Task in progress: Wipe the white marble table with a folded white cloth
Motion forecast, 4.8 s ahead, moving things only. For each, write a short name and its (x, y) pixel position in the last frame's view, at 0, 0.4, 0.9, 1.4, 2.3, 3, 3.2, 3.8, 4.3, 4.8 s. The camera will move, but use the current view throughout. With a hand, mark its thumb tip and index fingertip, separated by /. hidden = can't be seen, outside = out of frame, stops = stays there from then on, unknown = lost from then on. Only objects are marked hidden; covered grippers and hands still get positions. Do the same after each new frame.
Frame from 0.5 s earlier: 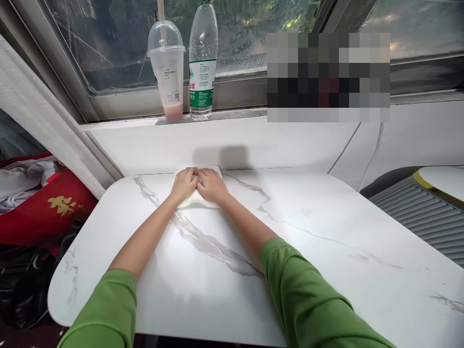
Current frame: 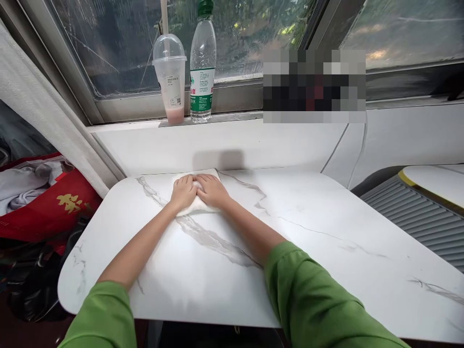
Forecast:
folded white cloth: (196, 190) (182, 239) (155, 219) (162, 190) (109, 263) (146, 189) (148, 186) (153, 198) (186, 269) (196, 194)
left hand: (192, 187)/(197, 182) (175, 233)/(185, 222) (150, 213)/(158, 207) (156, 185)/(163, 182) (104, 256)/(114, 239) (141, 184)/(147, 180) (144, 180)/(149, 177) (147, 194)/(154, 188) (184, 262)/(192, 242) (192, 190)/(197, 186)
right hand: (198, 189)/(193, 180) (182, 236)/(180, 218) (156, 216)/(154, 203) (163, 186)/(159, 179) (106, 261)/(109, 236) (146, 185)/(144, 179) (148, 181)/(146, 176) (154, 196)/(152, 187) (191, 263)/(179, 240) (198, 191)/(192, 182)

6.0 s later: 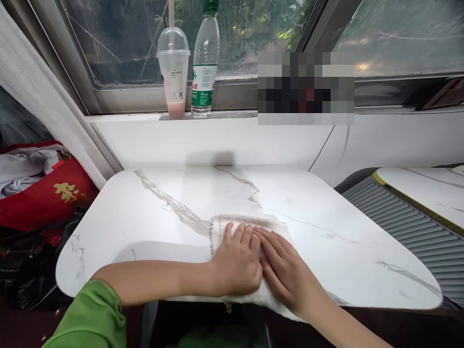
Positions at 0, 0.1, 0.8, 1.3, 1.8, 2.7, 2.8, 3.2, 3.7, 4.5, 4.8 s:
folded white cloth: (255, 259) (255, 251) (235, 180) (241, 193) (319, 260) (263, 179) (262, 178) (275, 197) (372, 267) (344, 227) (333, 212)
left hand: (260, 260)/(261, 236) (262, 251)/(261, 229) (233, 176)/(235, 173) (242, 193)/(241, 183) (324, 263)/(318, 235) (263, 172)/(262, 168) (261, 170)/(261, 166) (282, 194)/(273, 182) (397, 273)/(364, 238) (360, 229)/(341, 209) (343, 211)/(332, 198)
right hand: (260, 257)/(249, 228) (262, 246)/(249, 220) (238, 177)/(231, 170) (245, 193)/(239, 182) (329, 260)/(314, 229) (269, 174)/(258, 166) (266, 172)/(257, 165) (283, 194)/(270, 183) (381, 260)/(355, 233) (353, 220)/(331, 205) (342, 206)/(323, 193)

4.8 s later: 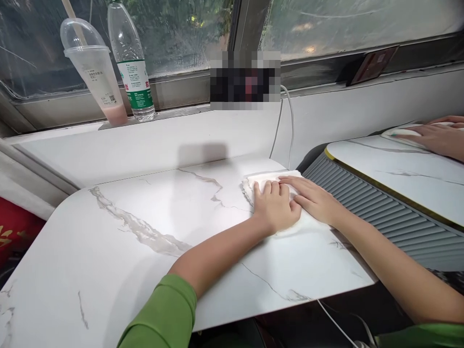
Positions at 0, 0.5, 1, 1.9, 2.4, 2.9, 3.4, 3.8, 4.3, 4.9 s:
folded white cloth: (286, 201) (273, 187) (268, 181) (264, 175) (256, 169) (258, 171) (256, 204) (250, 265) (231, 215) (221, 177)
left hand: (293, 200)/(284, 187) (278, 183)/(273, 173) (271, 176)/(269, 168) (266, 171)/(264, 166) (258, 163)/(257, 159) (258, 169)/(256, 162) (257, 202)/(256, 188) (255, 269)/(253, 239) (235, 207)/(238, 195) (219, 172)/(221, 167)
right hand: (293, 194)/(277, 183) (280, 180)/(267, 172) (274, 174)/(263, 166) (271, 167)/(262, 161) (262, 160)/(254, 154) (262, 166)/(256, 159) (264, 198)/(258, 185) (258, 258)/(250, 232) (238, 203)/(230, 193) (224, 170)/(219, 166)

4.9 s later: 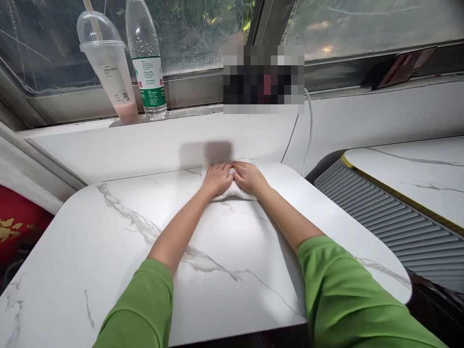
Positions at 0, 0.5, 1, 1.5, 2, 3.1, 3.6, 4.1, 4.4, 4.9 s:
folded white cloth: (231, 180) (225, 253) (215, 252) (194, 186) (194, 211) (162, 191) (164, 211) (126, 308) (122, 247) (128, 198)
left hand: (230, 175)/(232, 169) (230, 245)/(231, 223) (216, 243)/(219, 222) (192, 179)/(197, 174) (192, 204)/(197, 193) (160, 182)/(166, 178) (160, 202)/(165, 192) (124, 298)/(131, 265) (119, 241)/(128, 223) (123, 191)/(131, 185)
right hand: (234, 173)/(229, 168) (233, 240)/(225, 218) (221, 237)/(212, 216) (197, 177)/(194, 172) (196, 204)/(195, 189) (166, 183)/(164, 179) (167, 202)/(166, 189) (128, 300)/(126, 260) (122, 241)/(123, 220) (128, 193)/(130, 184)

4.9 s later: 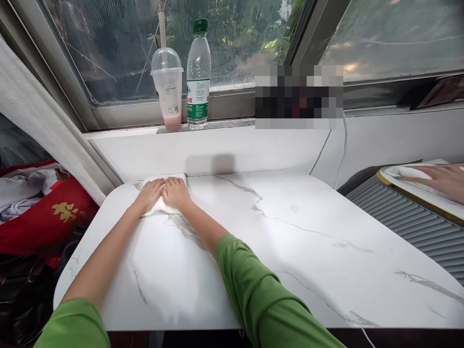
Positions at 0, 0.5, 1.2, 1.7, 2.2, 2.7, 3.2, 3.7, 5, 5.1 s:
folded white cloth: (164, 194) (141, 253) (142, 203) (210, 243) (259, 253) (250, 193) (320, 260) (339, 222) (310, 275) (305, 269)
left hand: (162, 187)/(167, 183) (136, 251)/(145, 228) (141, 200)/(144, 190) (211, 239)/(209, 219) (265, 249)/(261, 224) (250, 188)/(250, 178) (334, 258)/(314, 229) (352, 220)/(337, 202) (320, 280)/(317, 250) (313, 269)/(309, 242)
right hand: (165, 190)/(165, 183) (137, 251)/(142, 224) (143, 200)/(143, 189) (213, 237)/(203, 217) (267, 243)/(251, 220) (254, 186)/(245, 177) (330, 249)/(308, 224) (348, 215)/(325, 198) (315, 265)/(300, 233) (308, 255)/(294, 227)

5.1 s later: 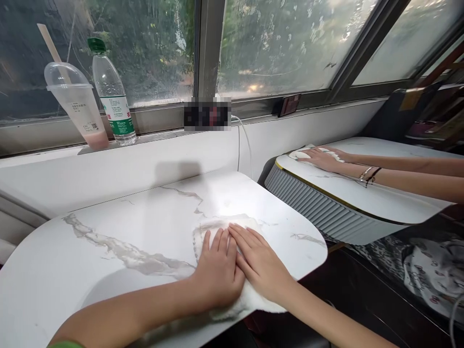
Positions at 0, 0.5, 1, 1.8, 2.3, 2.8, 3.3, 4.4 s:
folded white cloth: (234, 263) (197, 194) (197, 199) (202, 278) (163, 199) (165, 213) (166, 320) (134, 215)
left hand: (239, 261)/(235, 236) (196, 187)/(199, 183) (195, 194)/(196, 186) (201, 272)/(202, 244) (163, 195)/(168, 190) (163, 209)/(166, 199) (169, 314)/(172, 275) (130, 211)/(136, 201)
right hand: (234, 250)/(222, 227) (199, 185)/(194, 182) (199, 191)/(193, 186) (203, 263)/(192, 240) (165, 193)/(162, 191) (168, 206)/(163, 201) (174, 305)/(156, 273) (136, 209)/(135, 201)

